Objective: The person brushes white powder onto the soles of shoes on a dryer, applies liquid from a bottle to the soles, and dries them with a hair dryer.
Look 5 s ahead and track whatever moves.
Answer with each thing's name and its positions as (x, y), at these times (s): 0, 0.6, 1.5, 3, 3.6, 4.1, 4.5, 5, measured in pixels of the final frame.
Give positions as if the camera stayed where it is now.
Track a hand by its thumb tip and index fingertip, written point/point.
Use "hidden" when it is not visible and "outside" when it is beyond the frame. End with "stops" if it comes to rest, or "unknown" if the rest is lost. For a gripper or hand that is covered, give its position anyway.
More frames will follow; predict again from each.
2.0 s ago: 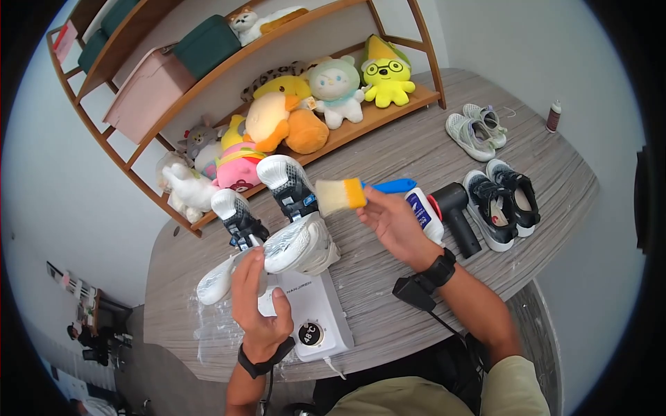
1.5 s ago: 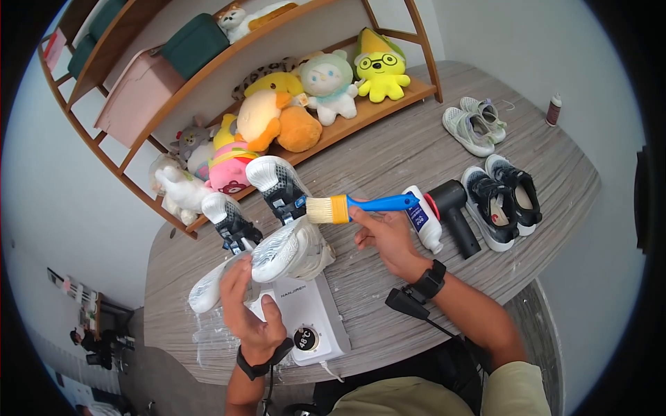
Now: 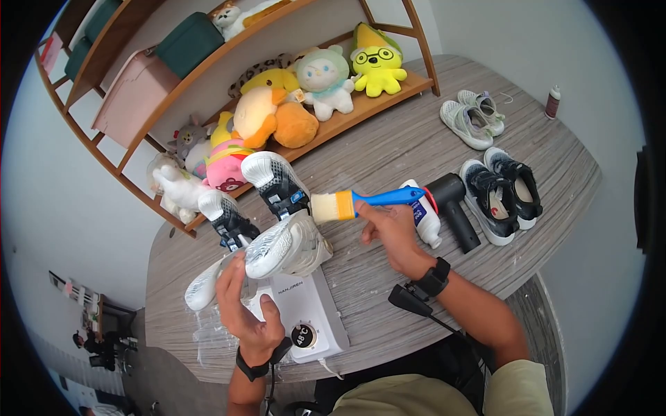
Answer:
blue-handled paintbrush: (365, 202) (350, 230) (360, 207) (354, 213) (356, 208) (361, 203) (363, 202) (373, 199)
left hand: (263, 294)/(240, 262) (265, 294)/(238, 261) (264, 295)/(241, 263) (265, 295)/(241, 262) (265, 295)/(241, 262) (264, 295)/(240, 263) (263, 303)/(244, 262) (188, 326)/(176, 307)
right hand: (358, 205)/(356, 205) (353, 234)/(338, 217) (352, 209)/(350, 200) (345, 218)/(345, 207) (350, 213)/(346, 201) (355, 207)/(352, 195) (354, 205)/(355, 196) (382, 200)/(370, 182)

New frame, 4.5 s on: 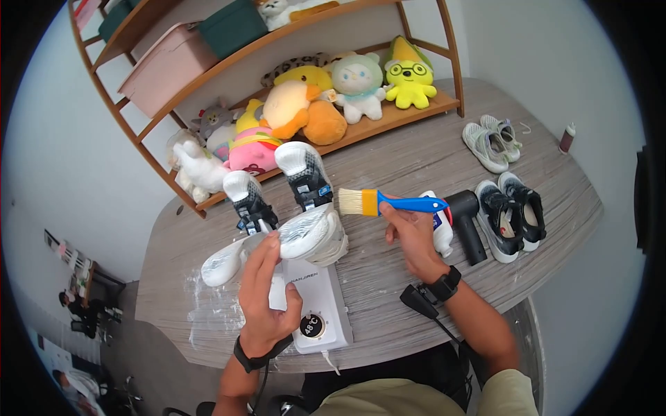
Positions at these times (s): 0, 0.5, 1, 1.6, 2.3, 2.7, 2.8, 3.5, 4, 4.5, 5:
blue-handled paintbrush: (389, 204) (418, 196) (249, 332) (264, 316) (294, 318) (289, 311) (292, 278) (275, 267) (295, 272) (284, 275) (296, 272)
left hand: (286, 286)/(278, 242) (201, 302)/(193, 281) (192, 287)/(200, 267) (191, 271)/(201, 264) (192, 267)/(200, 264) (192, 263)/(201, 263) stops
right hand: (382, 204)/(382, 197) (422, 199)/(410, 183) (259, 343)/(236, 333) (275, 331)/(250, 320) (301, 325)/(287, 319) (298, 316)/(282, 306) (295, 292)/(285, 271) (281, 291)/(270, 264) (302, 297)/(291, 270) (296, 299)/(281, 274) (301, 297)/(290, 269)

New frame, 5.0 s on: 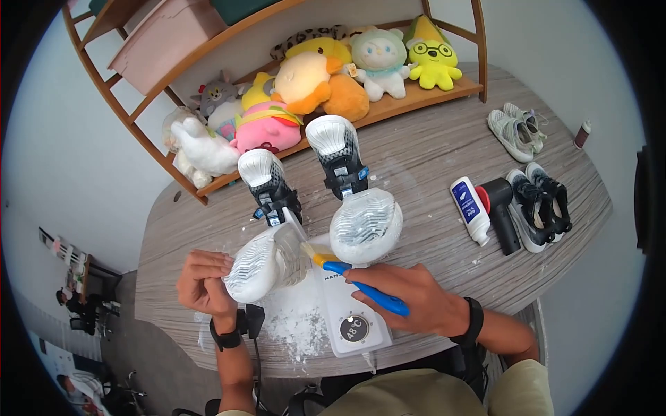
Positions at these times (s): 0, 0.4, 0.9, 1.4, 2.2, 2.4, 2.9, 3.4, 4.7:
blue-handled paintbrush: (349, 275) (377, 302) (384, 317) (488, 207) (438, 241) (425, 250) stops
white bottle with blue label: (470, 209) (470, 209) (470, 209) (470, 209) (470, 209) (470, 209) (470, 209) (458, 201) (506, 251)
left hand: (214, 266)/(223, 269) (213, 267)/(224, 268) (212, 271)/(223, 269) (211, 276)/(216, 274) (209, 280)/(216, 275) (210, 279)/(215, 276) (211, 281)/(216, 274) (209, 284)/(215, 276) (235, 322)/(237, 295)
right hand: (357, 303)/(348, 273) (382, 314)/(372, 297) (399, 349)/(389, 324) (517, 222)/(496, 211) (429, 257)/(426, 233) (418, 276)/(415, 247) (436, 248)/(446, 215) (453, 219)/(464, 200) (478, 301)/(498, 187)

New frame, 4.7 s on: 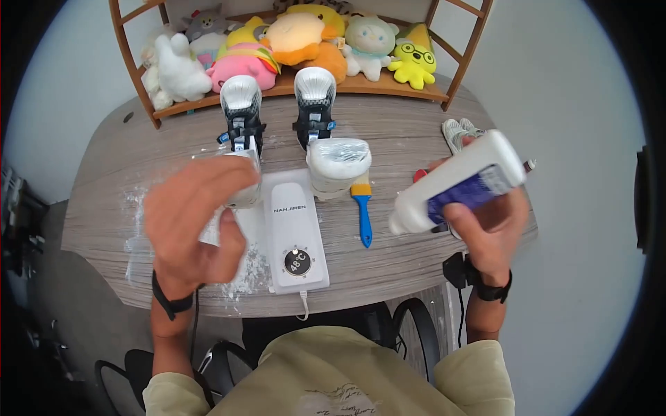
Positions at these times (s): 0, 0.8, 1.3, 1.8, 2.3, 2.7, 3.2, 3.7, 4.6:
white bottle with blue label: (460, 184) (454, 150) (433, 116) (409, 115) (419, 114) (435, 126) (392, 193) (391, 156) (350, 186)
left hand: (226, 208)/(247, 172) (313, 193)/(330, 151) (312, 195)/(325, 150) (322, 187)/(325, 146) (313, 190)/(327, 148) (304, 198)/(323, 144) (298, 210)/(320, 152) (299, 202)/(309, 143) (308, 208)/(312, 146)
right hand: (441, 210)/(459, 144) (441, 170)/(447, 132) (420, 135)/(425, 99) (401, 128)/(402, 104) (409, 126)/(412, 100) (412, 151)/(434, 108) (361, 209)/(375, 151) (351, 196)/(371, 127) (328, 237)/(326, 146)

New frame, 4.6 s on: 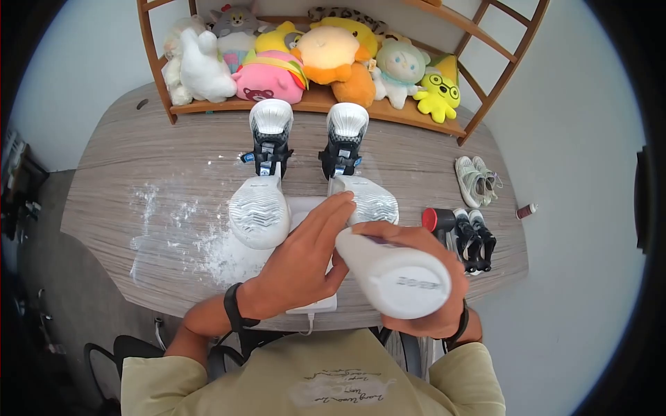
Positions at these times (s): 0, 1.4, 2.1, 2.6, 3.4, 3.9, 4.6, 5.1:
white bottle with blue label: (390, 268) (427, 246) (433, 261) (440, 259) (467, 221) (468, 222) (438, 183) (413, 172)
left hand: (337, 257)/(351, 206) (326, 255)/(349, 203) (329, 254)/(353, 203) (330, 255)/(354, 202) (331, 253)/(358, 204) (358, 263)/(391, 225) (367, 252)/(393, 220) (365, 261)/(395, 224)
right hand: (362, 300)/(379, 235) (388, 260)/(423, 210) (382, 295)/(425, 227) (395, 286)/(432, 226) (434, 240)/(474, 202) (446, 241)/(478, 205) (432, 193)/(440, 166) (408, 176)/(412, 161)

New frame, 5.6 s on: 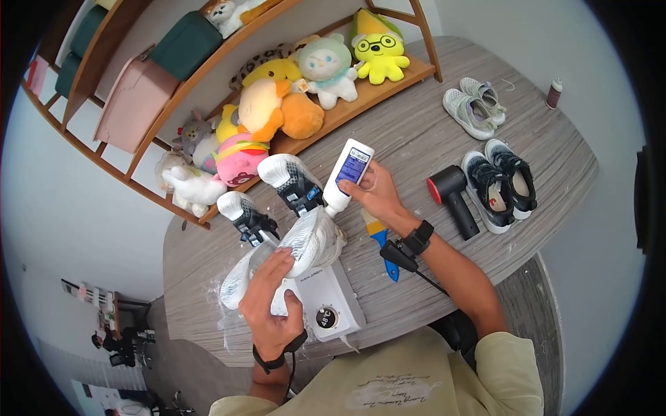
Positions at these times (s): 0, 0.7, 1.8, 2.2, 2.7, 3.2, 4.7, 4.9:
white bottle with blue label: (348, 177) (347, 173) (348, 174) (363, 181) (316, 285) (302, 306) (297, 279) (286, 287)
left hand: (286, 295)/(291, 261) (294, 295)/(285, 264) (284, 289)/(263, 257) (283, 289)/(262, 256) (283, 289)/(264, 256) (282, 290)/(264, 258) (300, 275)/(270, 248) (300, 275)/(269, 248)
right hand: (340, 185)/(346, 165) (340, 183)/(348, 163) (345, 184)/(350, 166) (354, 195)/(368, 159) (300, 300)/(329, 242) (311, 305)/(285, 290) (280, 295)/(309, 233) (272, 301)/(295, 244)

